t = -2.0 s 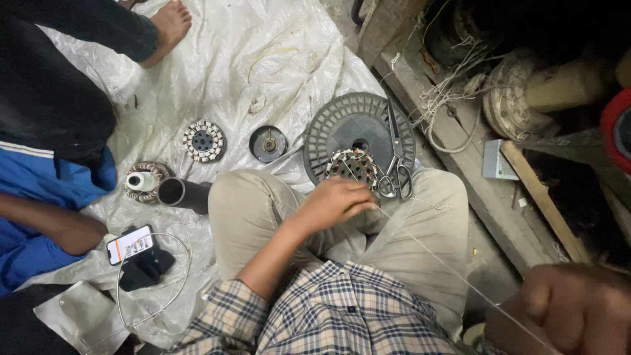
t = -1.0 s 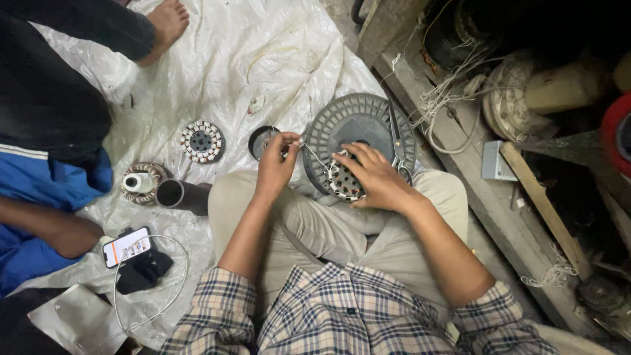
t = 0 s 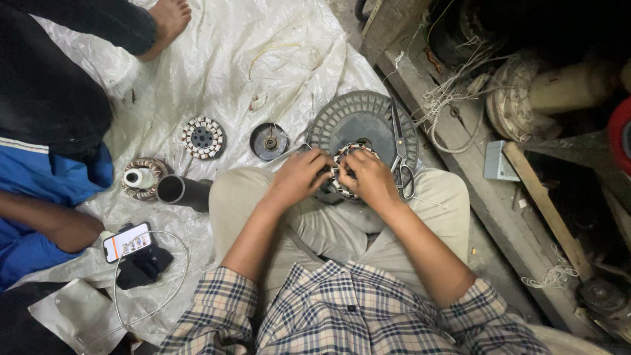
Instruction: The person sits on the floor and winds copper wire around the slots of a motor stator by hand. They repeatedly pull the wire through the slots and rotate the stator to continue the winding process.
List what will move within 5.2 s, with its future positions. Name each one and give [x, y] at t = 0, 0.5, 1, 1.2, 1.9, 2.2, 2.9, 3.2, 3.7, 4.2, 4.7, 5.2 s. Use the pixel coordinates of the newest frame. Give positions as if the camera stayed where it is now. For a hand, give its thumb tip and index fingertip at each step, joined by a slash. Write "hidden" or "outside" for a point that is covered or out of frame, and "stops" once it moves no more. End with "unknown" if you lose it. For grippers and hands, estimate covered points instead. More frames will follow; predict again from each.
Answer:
white binding string: [294, 151] [297, 151] [292, 152] [292, 153] [290, 156] [298, 154] [313, 168] [313, 170] [310, 170] [293, 153] [295, 153] [310, 167]
left hand: [330, 178]/[328, 163] [330, 175]/[329, 164] [337, 173]/[339, 159] [340, 171]/[336, 165] [341, 181]/[337, 162] [342, 177]/[333, 176] [100, 131]/[103, 120] [201, 125]/[194, 115] [218, 125]/[201, 138] [333, 177]/[338, 154] [344, 174]/[337, 170] [187, 138]/[209, 164]
right hand: [342, 169]/[346, 166] [345, 163]/[346, 158] [343, 164]/[347, 163] [353, 165]/[354, 162] [355, 169]/[356, 160] [352, 171]/[352, 161] [344, 172]/[348, 167] [345, 164]/[350, 161] [344, 172]/[346, 168] [345, 170]/[347, 159] [354, 163]/[353, 153] [345, 174]/[346, 169]

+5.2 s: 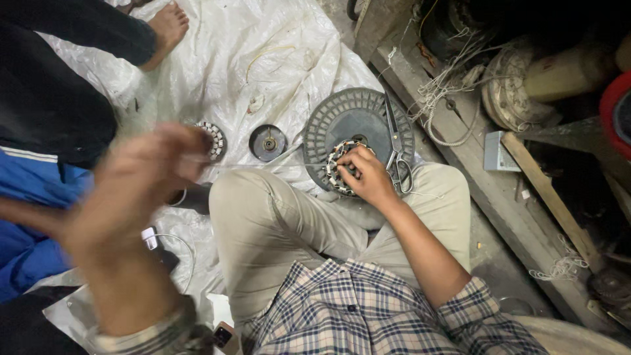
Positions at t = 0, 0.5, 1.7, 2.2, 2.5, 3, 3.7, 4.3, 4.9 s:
white binding string: [301, 164] [301, 165] [292, 154] [232, 152] [270, 146] [284, 153] [284, 156] [315, 154] [337, 157]
left hand: [177, 140]/[201, 164] [114, 132]/[111, 113] [337, 167]/[321, 178] [90, 133]/[112, 136] [104, 115]/[95, 102] [333, 173]/[333, 161] [336, 172]/[332, 165] [324, 160]/[316, 157] [340, 162]/[333, 176]
right hand: [340, 170]/[340, 165] [339, 163]/[344, 160] [350, 159]/[348, 147] [342, 168]/[340, 156] [341, 168]/[338, 156] [349, 159]/[348, 147] [346, 161]/[346, 149] [334, 173]/[337, 165] [354, 159]/[347, 155]

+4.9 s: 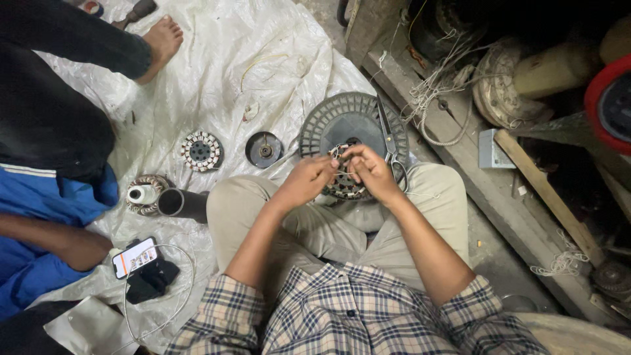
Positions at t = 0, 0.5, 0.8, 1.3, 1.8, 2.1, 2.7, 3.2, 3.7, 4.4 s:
white binding string: [333, 158] [346, 148] [370, 196] [194, 134] [285, 155] [281, 155] [284, 156] [286, 159] [242, 158] [297, 165]
left hand: [336, 163]/[330, 177] [318, 143]/[315, 154] [370, 184]/[358, 179] [122, 106]/[169, 125] [222, 138]/[216, 127] [315, 167]/[316, 153] [321, 154]/[320, 153] [335, 169]/[328, 166] [107, 148]/[126, 178] [257, 162]/[246, 158]
right hand: [350, 159]/[344, 156] [407, 163]/[388, 170] [415, 214]/[401, 209] [341, 167]/[339, 163] [340, 168]/[341, 165] [331, 165]/[334, 161] [341, 153]/[343, 150] stops

